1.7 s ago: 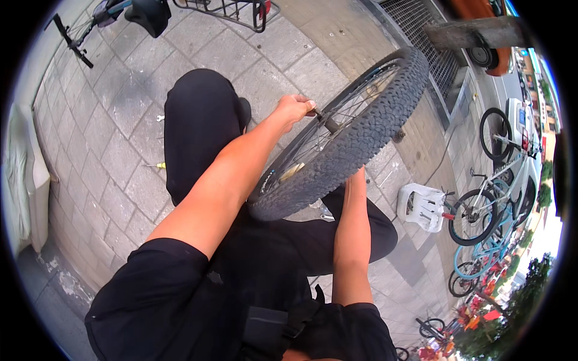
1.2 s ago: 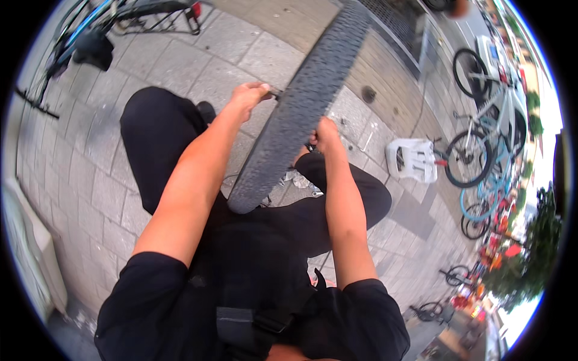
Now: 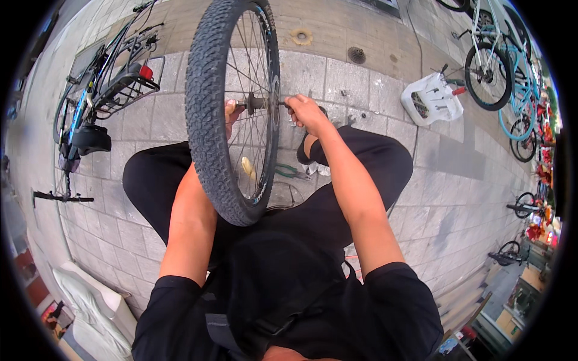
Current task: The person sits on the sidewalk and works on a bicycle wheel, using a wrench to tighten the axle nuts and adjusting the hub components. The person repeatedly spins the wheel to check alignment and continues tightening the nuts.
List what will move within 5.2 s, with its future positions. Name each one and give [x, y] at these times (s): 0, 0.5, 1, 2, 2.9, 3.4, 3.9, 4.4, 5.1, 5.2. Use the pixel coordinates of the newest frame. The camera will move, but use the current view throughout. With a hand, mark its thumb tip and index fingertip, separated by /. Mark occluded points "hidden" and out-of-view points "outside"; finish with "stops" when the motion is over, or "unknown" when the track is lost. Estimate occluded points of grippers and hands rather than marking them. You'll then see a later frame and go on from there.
bicycle wheel with knobby black tire: [242, 106] [235, 106] [237, 104] [246, 107] [235, 103] [235, 105] [238, 104] [244, 105] [250, 106] [256, 106]

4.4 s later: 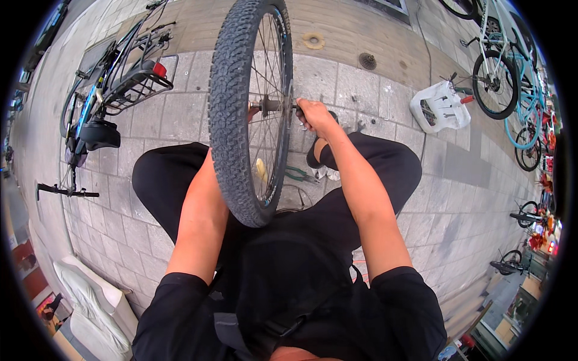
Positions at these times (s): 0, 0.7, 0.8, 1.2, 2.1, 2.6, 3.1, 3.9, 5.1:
bicycle wheel with knobby black tire: [256, 107] [262, 108] [268, 109] [264, 105] [264, 103] [258, 104] [261, 103] [260, 103] [254, 108]

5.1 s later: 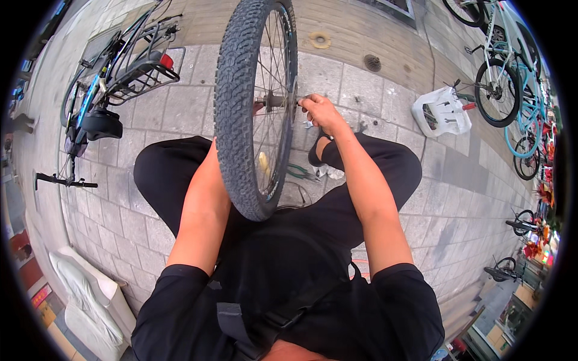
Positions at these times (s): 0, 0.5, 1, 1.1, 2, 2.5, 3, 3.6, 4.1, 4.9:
bicycle wheel with knobby black tire: [260, 104] [258, 106] [253, 105] [256, 105] [251, 102] [251, 102] [252, 103] [251, 104] [250, 93] [224, 85]
left hand: [250, 104]/[253, 103] [250, 106]/[254, 106] [249, 103]/[253, 103] [250, 103]/[254, 103] [245, 100]/[249, 99] [241, 100]/[245, 100] [243, 101]/[248, 101] [245, 100]/[248, 99] [162, 63]/[176, 62] [150, 73]/[137, 66]
right hand: [301, 95]/[303, 111] [298, 97]/[300, 110] [298, 96]/[300, 108] [299, 93]/[300, 107] [292, 95]/[293, 107] [292, 94]/[295, 108] [292, 95]/[295, 107] [292, 96]/[295, 106] [288, 84]/[295, 92] [312, 77]/[313, 85]

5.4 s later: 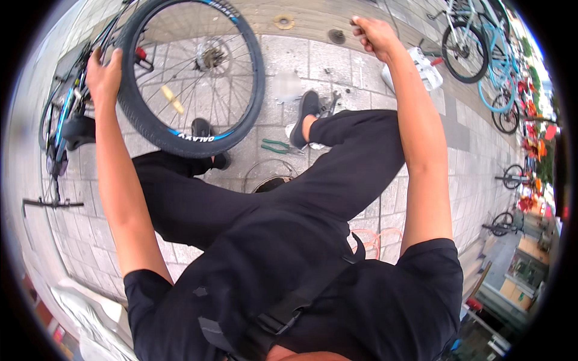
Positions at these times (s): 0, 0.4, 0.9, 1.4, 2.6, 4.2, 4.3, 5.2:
bicycle wheel with knobby black tire: [197, 69] [213, 64] [204, 65] [208, 61] [222, 56] [193, 67] stops
flat dark cone wrench: [333, 103] [333, 103] [333, 103] [333, 103] [291, 61] [211, 73] [212, 73] [225, 74]
silver open-end wrench: hidden [354, 138] [354, 138] [354, 138] [354, 138] [321, 76] [328, 70] [273, 36]
left hand: [118, 49]/[99, 49] [203, 91]/[200, 78] [224, 143]/[223, 136] [232, 144]/[231, 135] [279, 55]/[273, 55] [213, 92]/[206, 88] [214, 90]/[208, 86] [229, 82]/[226, 81]
right hand: [356, 18]/[353, 25] [377, 87]/[372, 92] [328, 173]/[326, 177] [321, 137]/[322, 141] [287, 80]/[286, 77] [323, 79]/[322, 82] [331, 74]/[330, 77] [268, 21]/[269, 29]

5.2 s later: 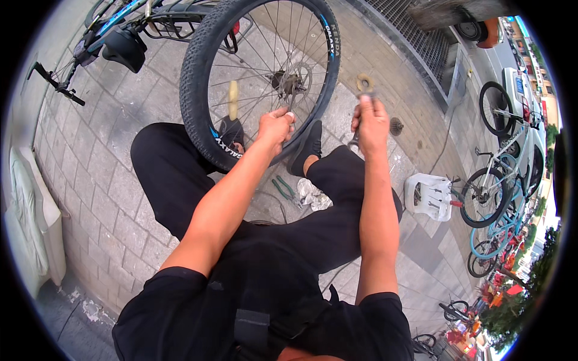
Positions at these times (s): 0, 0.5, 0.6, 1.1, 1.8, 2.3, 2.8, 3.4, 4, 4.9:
bicycle wheel with knobby black tire: [269, 79] [272, 76] [271, 75] [273, 71] [274, 67] stops
flat dark cone wrench: [291, 104] [288, 118] [286, 119] [283, 124] [284, 125] [284, 129] [283, 129] [283, 128] [286, 131] [288, 134]
silver open-end wrench: [362, 122] [330, 105] [331, 104] [332, 101] [318, 84] [316, 94] [306, 109] [300, 117] [322, 85] [318, 92]
left hand: [291, 116]/[287, 110] [287, 120]/[283, 118] [287, 120]/[284, 118] [281, 116]/[281, 118] [281, 113]/[281, 120] [281, 113]/[281, 121] [281, 114]/[281, 122] [281, 114]/[281, 121] [283, 115]/[288, 130] [285, 115]/[286, 132]
right hand: [366, 99]/[361, 104] [327, 106]/[325, 106] [328, 105]/[327, 104] [329, 103]/[329, 103] [319, 92]/[316, 87] [312, 98]/[313, 99] [304, 107]/[300, 118] [303, 112]/[296, 120] [324, 94]/[325, 89] [317, 99]/[315, 95]

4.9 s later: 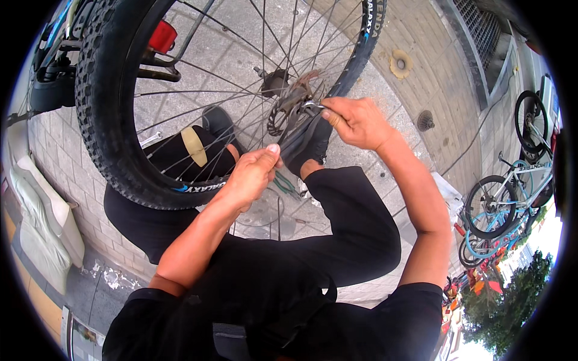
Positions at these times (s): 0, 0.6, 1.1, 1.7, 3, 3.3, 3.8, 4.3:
bicycle wheel with knobby black tire: [248, 83] [251, 82] [252, 81] [251, 79] [255, 77] [254, 73] [263, 81] [258, 78]
flat dark cone wrench: [288, 132] [285, 129] [282, 125] [279, 123] [280, 119] [278, 112] [279, 117] [279, 134]
silver open-end wrench: [330, 111] [323, 119] [311, 126] [317, 119] [303, 130] [302, 123] [333, 123] [343, 103]
left hand: [276, 144]/[277, 167] [273, 141]/[273, 165] [269, 137]/[269, 161] [267, 131]/[264, 157] [269, 125]/[260, 153] [269, 121]/[260, 148] [269, 130]/[272, 141] [268, 154]/[271, 161]
right hand: [327, 114]/[326, 105] [317, 118]/[315, 114] [308, 120]/[300, 126] [311, 116]/[304, 122] [301, 116]/[298, 135] [301, 111]/[294, 131] [327, 117]/[328, 131] [338, 108]/[355, 108]

